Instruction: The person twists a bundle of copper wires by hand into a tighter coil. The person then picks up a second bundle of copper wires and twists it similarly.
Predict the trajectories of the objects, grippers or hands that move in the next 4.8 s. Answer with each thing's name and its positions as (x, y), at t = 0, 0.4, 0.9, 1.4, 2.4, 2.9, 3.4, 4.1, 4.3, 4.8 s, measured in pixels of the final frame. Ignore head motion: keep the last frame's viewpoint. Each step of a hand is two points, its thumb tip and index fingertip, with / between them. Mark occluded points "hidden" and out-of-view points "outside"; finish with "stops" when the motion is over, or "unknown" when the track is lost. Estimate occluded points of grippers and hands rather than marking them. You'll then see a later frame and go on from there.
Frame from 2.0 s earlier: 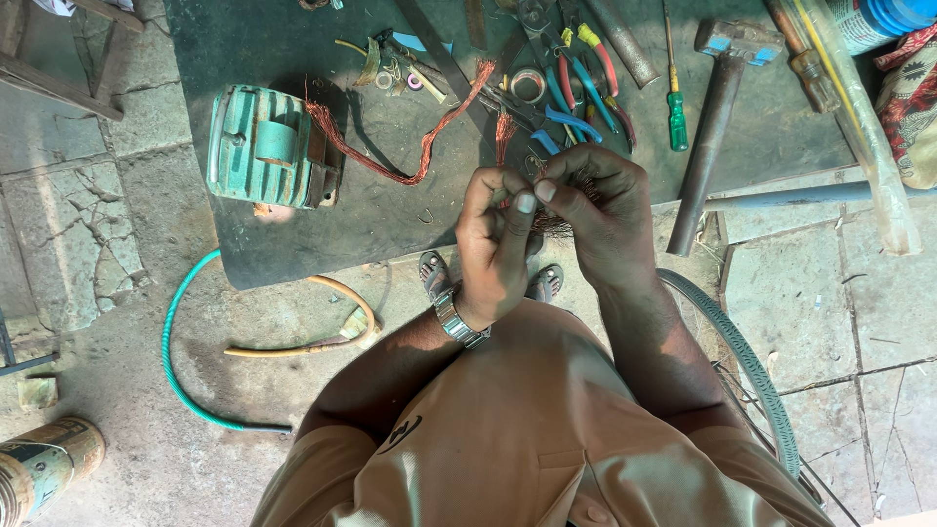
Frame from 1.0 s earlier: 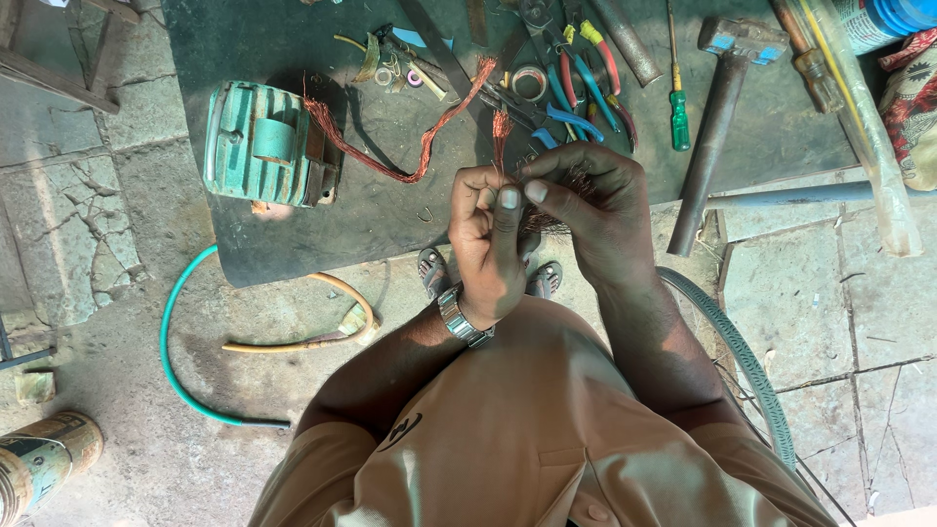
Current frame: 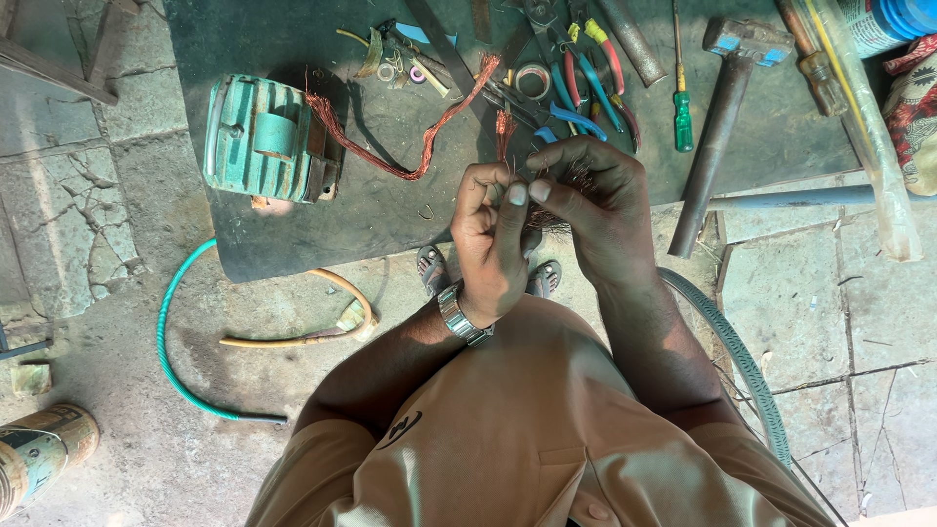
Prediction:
copper wire bundle: (539, 198) (537, 201) (538, 205) (538, 199) (531, 185) (498, 214) (457, 250) (493, 219) (519, 220) (575, 258)
left hand: (517, 192)/(516, 187) (518, 191)/(515, 189) (499, 194)/(508, 194) (514, 197)/(518, 197) (567, 249)/(559, 170) (503, 263)/(496, 260) (463, 251)/(456, 257) (518, 202)/(563, 178) (557, 200)/(595, 168) (618, 258)/(641, 256)
right hand: (537, 189)/(538, 167) (536, 190)/(541, 168) (543, 183)/(546, 172) (529, 199)/(531, 168) (553, 158)/(558, 157) (463, 164)/(471, 161) (455, 212)/(466, 179) (527, 277)/(523, 234) (577, 282)/(558, 236) (574, 278)/(574, 238)

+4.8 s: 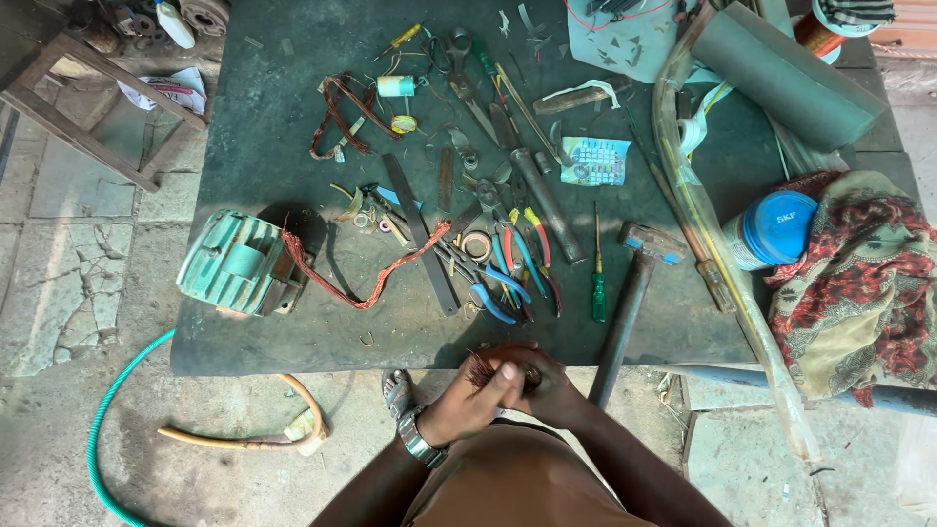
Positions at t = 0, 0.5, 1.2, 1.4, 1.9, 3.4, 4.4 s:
copper wire bundle: (495, 372) (486, 374) (397, 365) (371, 357) (326, 335) (351, 342) (433, 356)
left hand: (514, 368)/(540, 372) (498, 363)/(524, 385) (425, 379)/(387, 368) (385, 343)/(357, 358) (312, 323)/(324, 346) (356, 328)/(375, 340) (422, 312)/(445, 357)
right hand: (502, 396)/(505, 358) (495, 407)/(497, 373) (428, 381)/(430, 367) (402, 382)/(421, 373) (378, 366)/(390, 366) (373, 358)/(391, 344) (451, 382)/(464, 376)

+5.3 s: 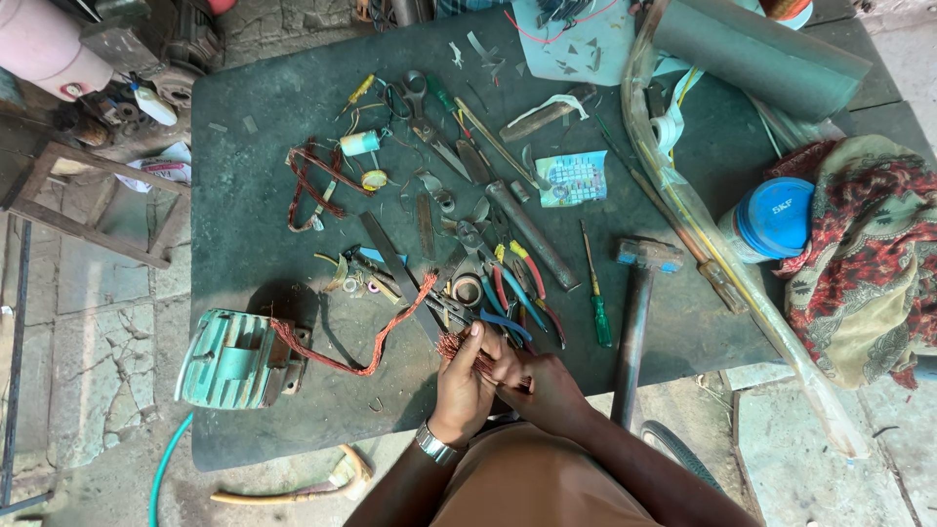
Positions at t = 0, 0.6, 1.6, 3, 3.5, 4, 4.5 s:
copper wire bundle: (468, 356) (440, 344) (334, 340) (515, 247) (466, 255) stops
copper wire bundle: (367, 370) (367, 370) (367, 370) (388, 333) (377, 286) (383, 270) (375, 274)
left hand: (473, 328)/(493, 353) (448, 311)/(459, 351) (323, 292)/(330, 326) (357, 327)/(327, 332) (356, 303)/(353, 308) (360, 307)/(374, 289) (327, 282)/(341, 273)
right hand: (499, 387)/(507, 378) (481, 388)/(486, 379) (376, 372)/(392, 358) (533, 271)/(539, 252) (462, 282)/(457, 273) (355, 290)/(346, 276) (370, 272)/(355, 256)

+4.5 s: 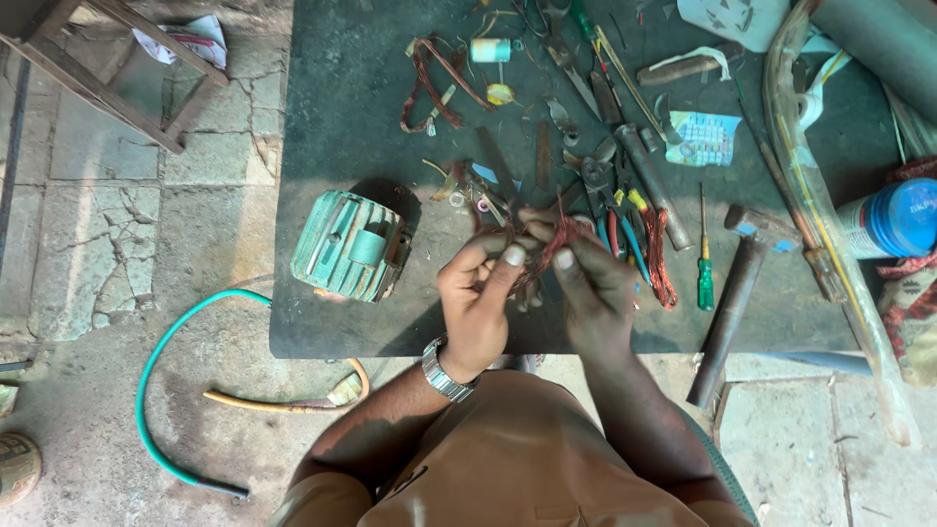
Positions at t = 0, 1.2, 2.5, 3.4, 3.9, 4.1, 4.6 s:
copper wire bundle: (548, 252) (528, 257) (525, 251) (530, 253) (541, 266) (537, 268) (517, 261)
left hand: (517, 254)/(530, 247) (539, 255)/(542, 236) (544, 256)/(509, 219) (517, 255)/(502, 237) (570, 281)/(539, 253) (563, 282)/(533, 250) (533, 269)/(500, 217)
right hand: (559, 253)/(540, 229) (559, 250)/(552, 233) (565, 256)/(555, 236) (564, 245)/(556, 221) (576, 268)/(577, 257) (574, 274)/(572, 268) (547, 258)/(545, 239)

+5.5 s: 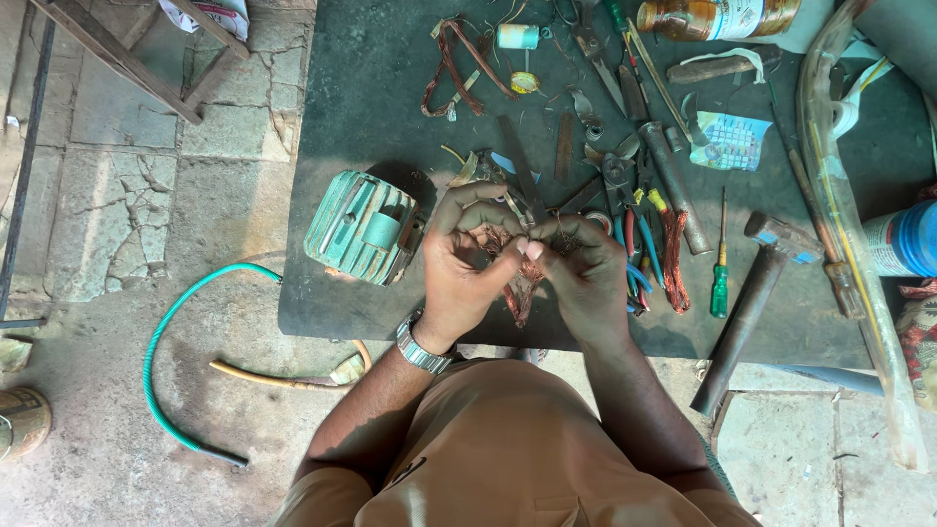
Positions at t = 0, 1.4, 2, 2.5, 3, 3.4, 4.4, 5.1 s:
copper wire bundle: (515, 266) (528, 261) (524, 262) (527, 264) (525, 259) (531, 261) (534, 267) (536, 242)
left hand: (525, 244)/(501, 190) (513, 219)/(515, 217) (520, 235)/(506, 195) (523, 236)/(511, 202) (519, 238)/(502, 205) (520, 234)/(499, 207) (539, 244)/(535, 225) (497, 260)/(469, 206)
right hand: (532, 248)/(535, 236) (559, 227)/(555, 222) (539, 247)/(553, 202) (533, 249)/(537, 228) (535, 248)/(550, 229) (558, 240)/(584, 228) (555, 236)/(576, 227) (563, 242)/(594, 218)

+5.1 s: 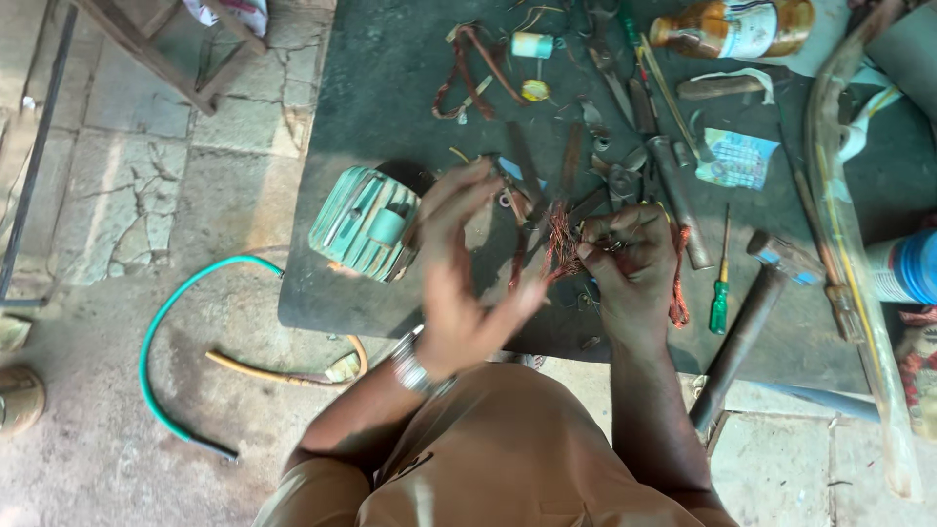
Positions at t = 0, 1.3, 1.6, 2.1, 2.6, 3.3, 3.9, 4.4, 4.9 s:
copper wire bundle: (556, 246) (559, 248) (557, 273) (554, 256) (523, 245) (528, 242) (538, 250) (528, 255) (533, 267)
left hand: (524, 257)/(503, 201) (584, 279)/(590, 255) (583, 291)/(598, 280) (567, 275)/(572, 175) (497, 201)/(463, 158) (551, 243)/(557, 242) (560, 259)/(560, 265) (562, 277)/(560, 247) (573, 294)/(573, 283)
right hand: (583, 249)/(617, 226) (588, 239)/(601, 208) (598, 224)/(627, 182) (556, 308)/(550, 279) (524, 291)/(521, 294) (547, 299)/(544, 291) (593, 256)/(589, 244) (595, 264)/(586, 255) (589, 261)/(575, 248)

